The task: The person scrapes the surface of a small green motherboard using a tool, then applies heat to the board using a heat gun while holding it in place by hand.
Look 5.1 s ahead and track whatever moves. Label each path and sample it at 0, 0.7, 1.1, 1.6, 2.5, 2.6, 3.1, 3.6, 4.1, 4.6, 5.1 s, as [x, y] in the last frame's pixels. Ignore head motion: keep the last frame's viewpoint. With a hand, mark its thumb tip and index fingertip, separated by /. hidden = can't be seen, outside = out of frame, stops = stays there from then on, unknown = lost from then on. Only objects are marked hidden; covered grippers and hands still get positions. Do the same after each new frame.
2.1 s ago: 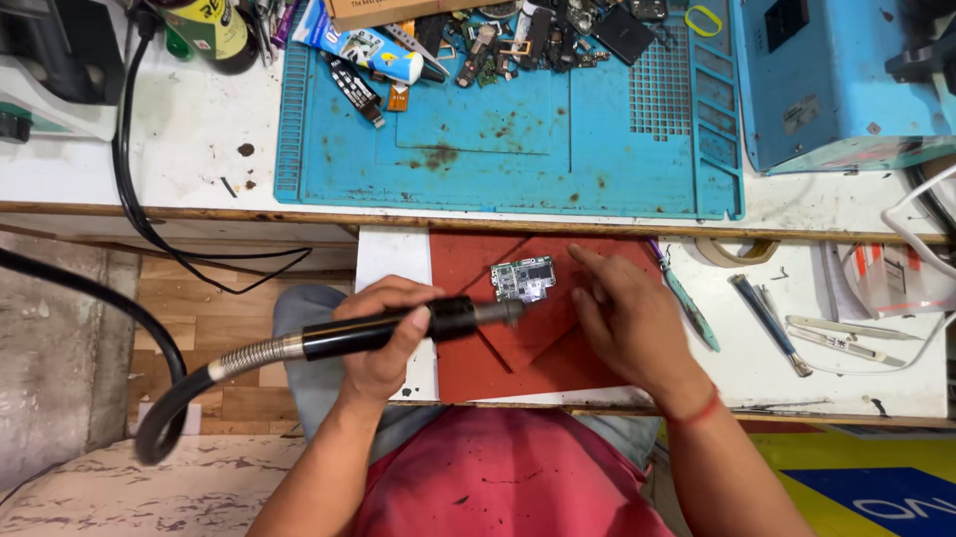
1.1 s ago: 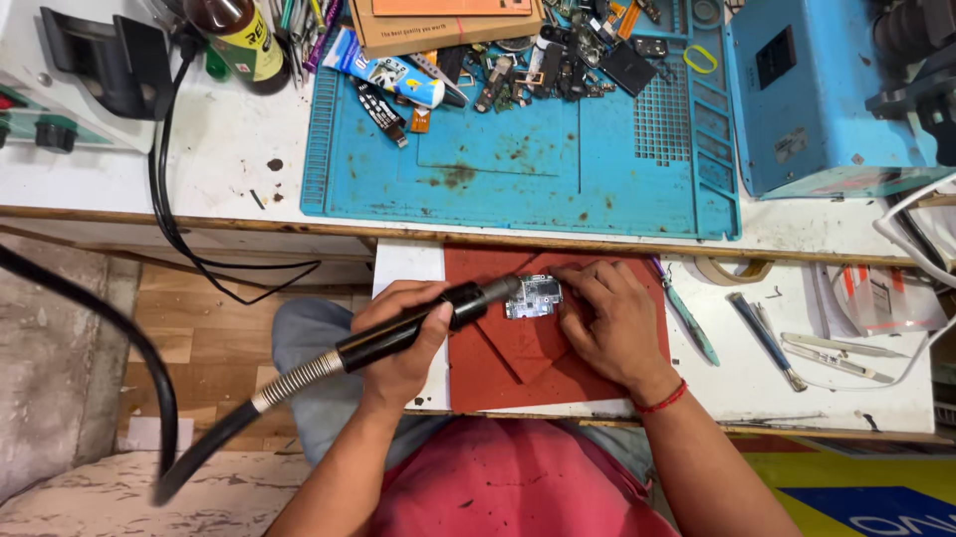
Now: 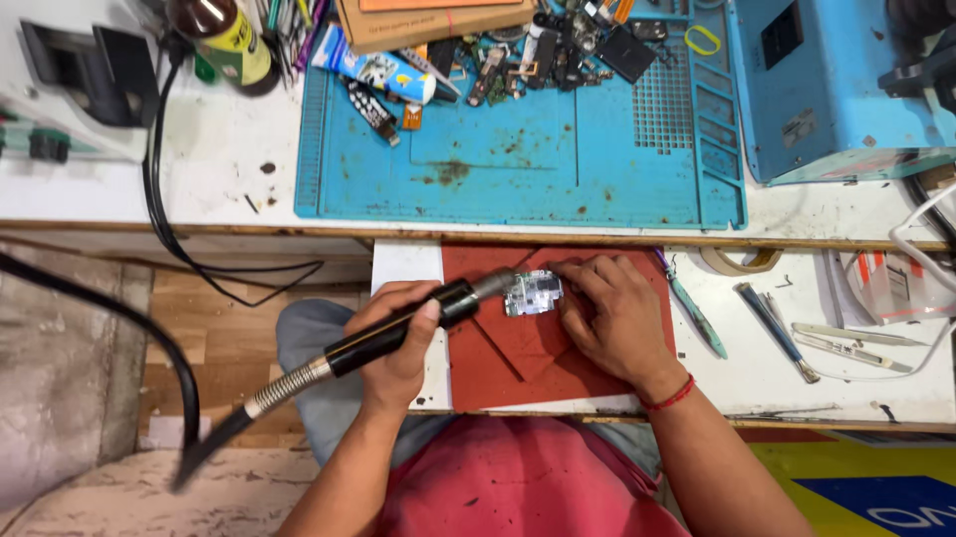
black hot air gun with metal nozzle: [400, 328] [404, 336] [405, 337] [408, 332] [398, 329] [413, 340] [410, 333] [425, 340] [423, 336] [419, 333] [419, 347]
left hand: [435, 303]/[433, 289] [440, 315]/[437, 300] [444, 315]/[437, 297] [446, 315]/[442, 298] [436, 302]/[428, 287] [452, 322]/[448, 305] [450, 314]/[442, 296] [468, 331]/[458, 303] [461, 318]/[451, 300] [456, 317]/[449, 294] [460, 338]/[455, 313]

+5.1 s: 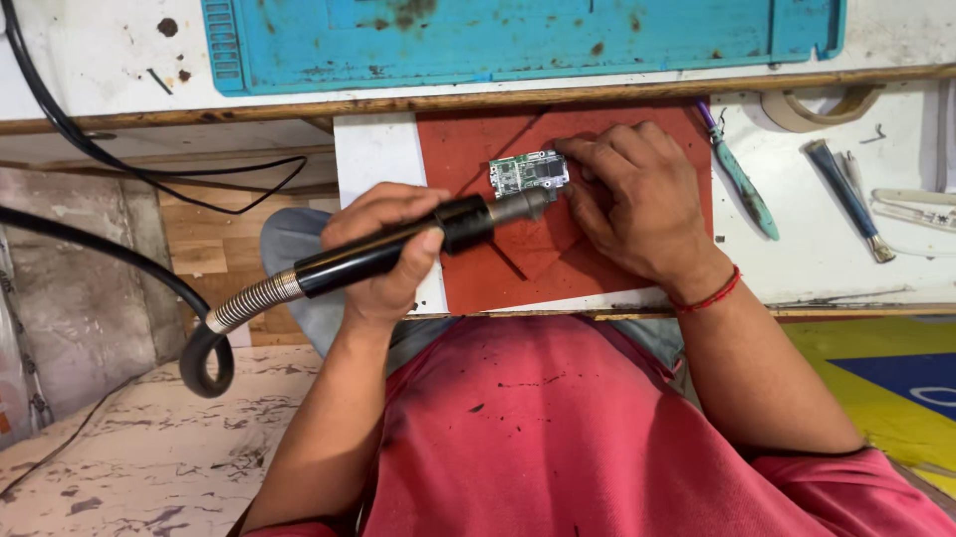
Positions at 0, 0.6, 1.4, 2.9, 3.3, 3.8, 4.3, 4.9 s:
black hot air gun with metal nozzle: [391, 248] [385, 231] [379, 232] [393, 238] [397, 245] [398, 237] [393, 247] [396, 236]
left hand: [438, 234]/[432, 204] [422, 203]/[412, 182] [418, 203]/[410, 184] [436, 215]/[429, 192] [442, 224]/[439, 202] [437, 213]/[434, 192] [428, 217]/[422, 195] [429, 213]/[430, 191]
right hand: [574, 181]/[560, 143] [573, 180]/[559, 142] [573, 181]/[560, 145] [570, 184]/[558, 144] [580, 182]/[566, 146] [585, 182]/[570, 143] [592, 177]/[574, 130] [584, 173]/[569, 128]

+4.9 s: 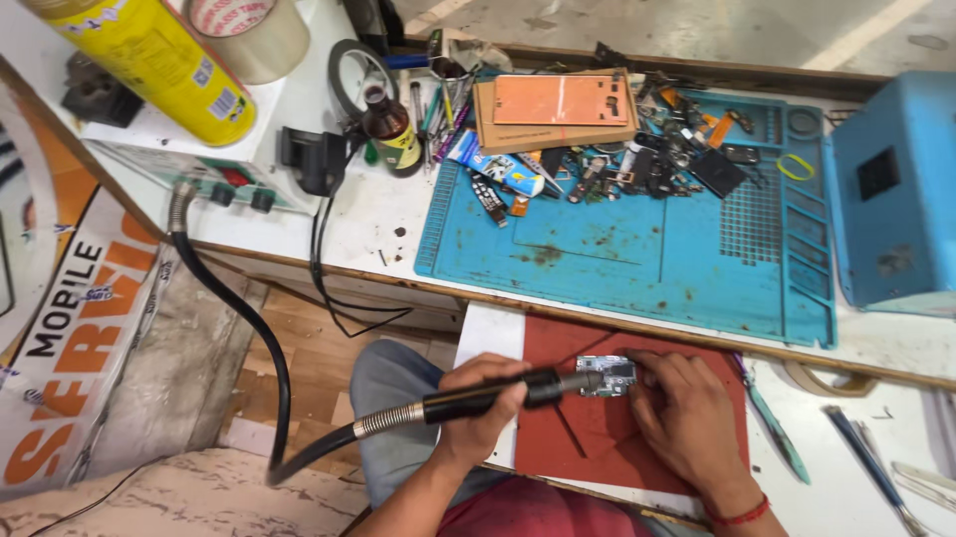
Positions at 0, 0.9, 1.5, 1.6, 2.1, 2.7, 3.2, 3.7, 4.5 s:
black hot air gun with metal nozzle: [490, 398] [499, 398] [489, 394] [502, 410] [490, 395] [493, 421] [496, 436] [489, 428] [497, 428]
left hand: [521, 388]/[522, 372] [532, 391]/[531, 375] [519, 383]/[518, 370] [537, 406]/[536, 387] [524, 383]/[519, 366] [528, 409]/[524, 393] [532, 428]/[523, 400] [525, 412]/[514, 392] [535, 420]/[528, 393]

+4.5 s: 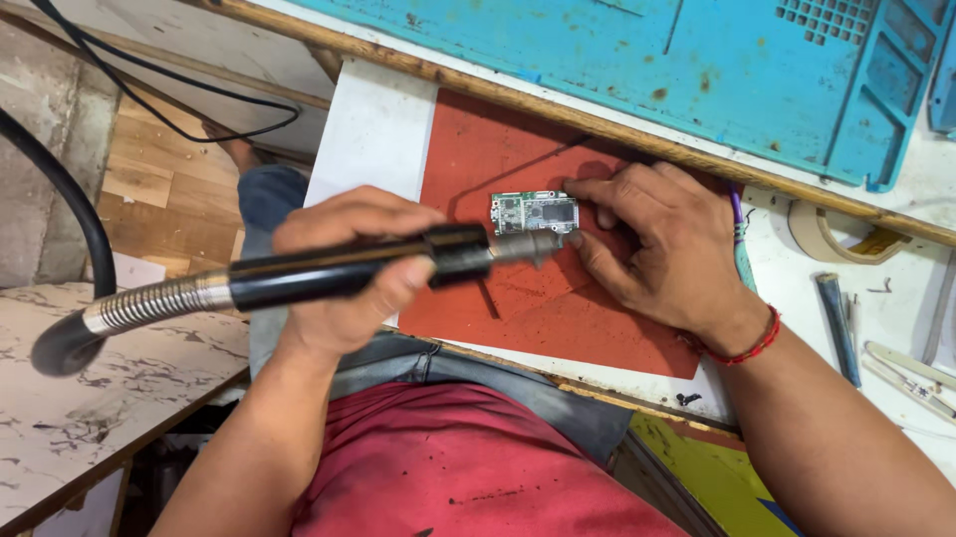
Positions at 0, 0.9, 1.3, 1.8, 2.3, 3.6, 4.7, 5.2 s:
left hand: [426, 264]/[423, 221] [432, 251]/[422, 210] [428, 245]/[417, 214] [428, 258]/[422, 220] [433, 263]/[423, 221] [434, 261]/[428, 222] [423, 236]/[410, 202] [424, 237]/[411, 202]

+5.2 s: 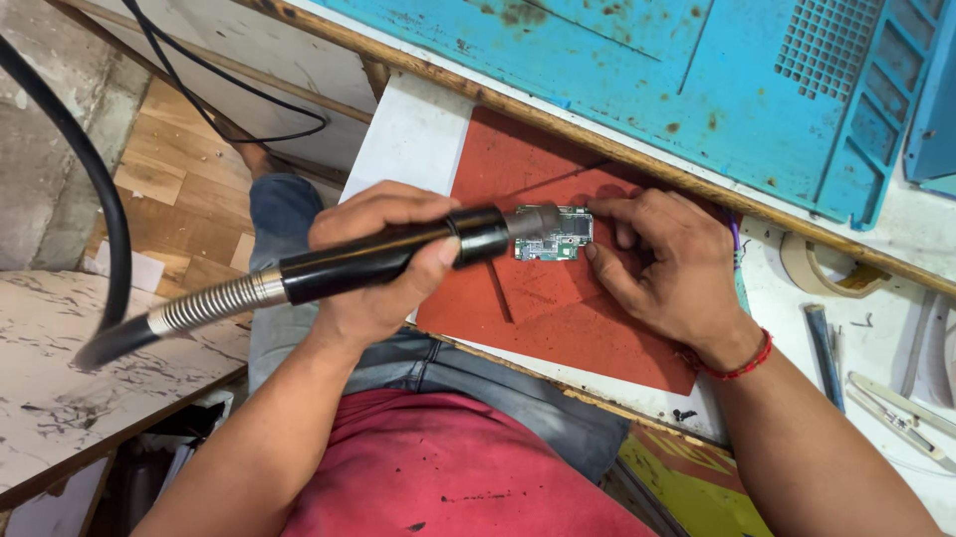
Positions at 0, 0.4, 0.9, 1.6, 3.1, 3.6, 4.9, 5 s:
black hot air gun with metal nozzle: [393, 257] [401, 263] [397, 249] [397, 252] [402, 275] [409, 279] [390, 267] [381, 253]
left hand: [453, 243]/[444, 210] [466, 258]/[453, 220] [463, 237]/[450, 202] [461, 244]/[451, 208] [467, 278]/[462, 237] [473, 287]/[469, 243] [452, 257]/[445, 220] [453, 252]/[441, 219]

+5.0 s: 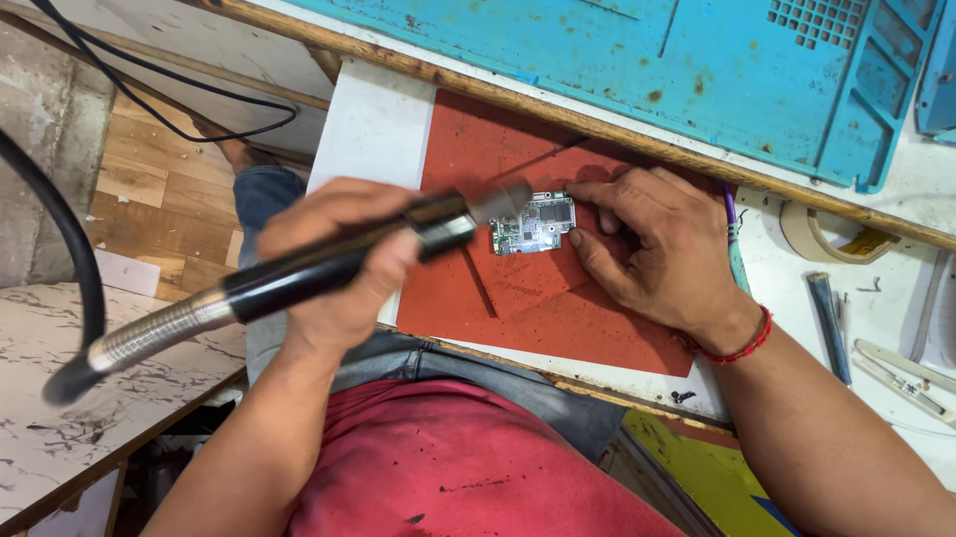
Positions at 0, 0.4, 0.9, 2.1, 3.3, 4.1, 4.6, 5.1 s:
left hand: [426, 250]/[411, 216] [422, 257]/[410, 219] [416, 260]/[405, 225] [420, 258]/[411, 219] [416, 248]/[408, 217] [414, 235]/[400, 208] [399, 219]/[392, 193] [404, 228]/[400, 201]

